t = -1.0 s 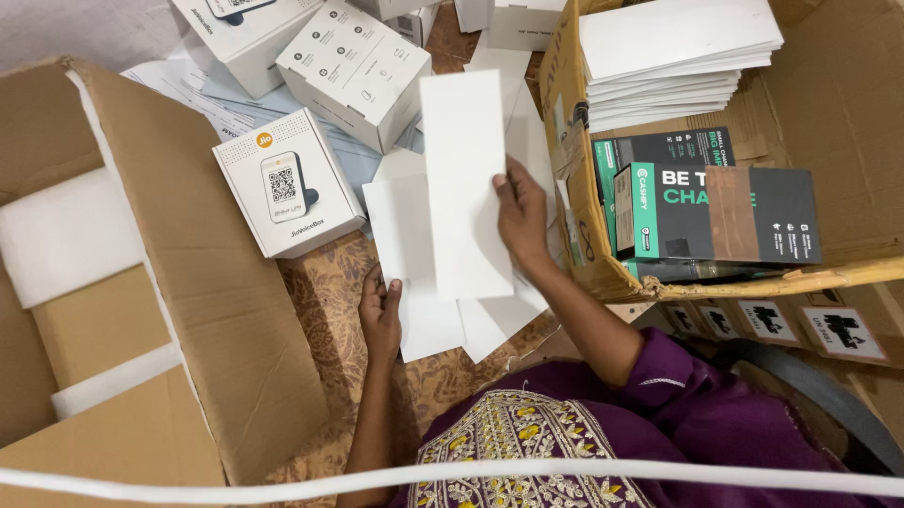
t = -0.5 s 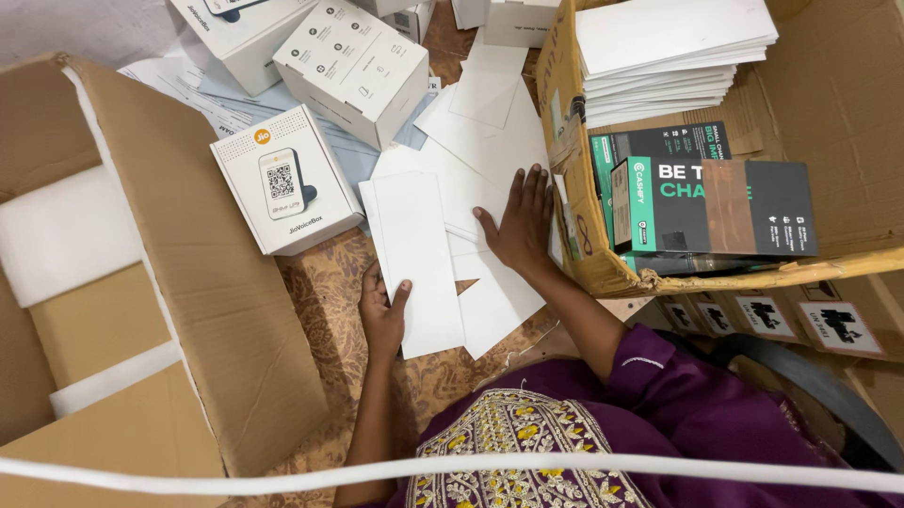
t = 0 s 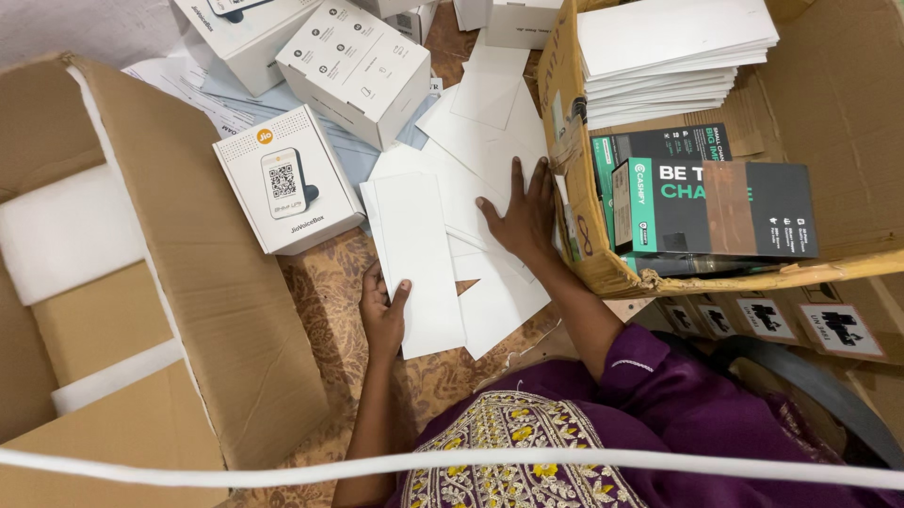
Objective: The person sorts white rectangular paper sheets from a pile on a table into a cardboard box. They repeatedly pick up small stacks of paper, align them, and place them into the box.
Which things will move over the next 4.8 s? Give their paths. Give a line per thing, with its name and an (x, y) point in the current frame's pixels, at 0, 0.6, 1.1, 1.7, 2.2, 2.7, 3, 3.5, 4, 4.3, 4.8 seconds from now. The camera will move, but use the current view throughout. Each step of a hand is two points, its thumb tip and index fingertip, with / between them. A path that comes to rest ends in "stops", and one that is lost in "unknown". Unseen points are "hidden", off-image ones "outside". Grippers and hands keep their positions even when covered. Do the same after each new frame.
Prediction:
white paper sheet: (487, 158) (469, 183) (420, 269) (416, 272) hidden hidden hidden hidden hidden hidden hidden
white paper sheet: hidden hidden (469, 207) (461, 198) (413, 235) (402, 262) (402, 263) hidden hidden hidden hidden
white paper sheet: hidden hidden hidden hidden hidden (443, 216) (475, 193) (405, 253) (409, 268) (409, 271) hidden
white paper sheet: hidden hidden hidden hidden hidden hidden hidden (480, 198) (480, 193) (481, 188) (430, 269)
right hand: (480, 202)/(521, 158) (472, 242)/(507, 200) (465, 279)/(494, 216) (492, 233)/(524, 219) (477, 288)/(484, 283) (465, 272)/(498, 225) (511, 228)/(527, 216) (465, 289)/(474, 267) (472, 247)/(521, 198) (502, 213)/(519, 199) (450, 306)/(456, 260)

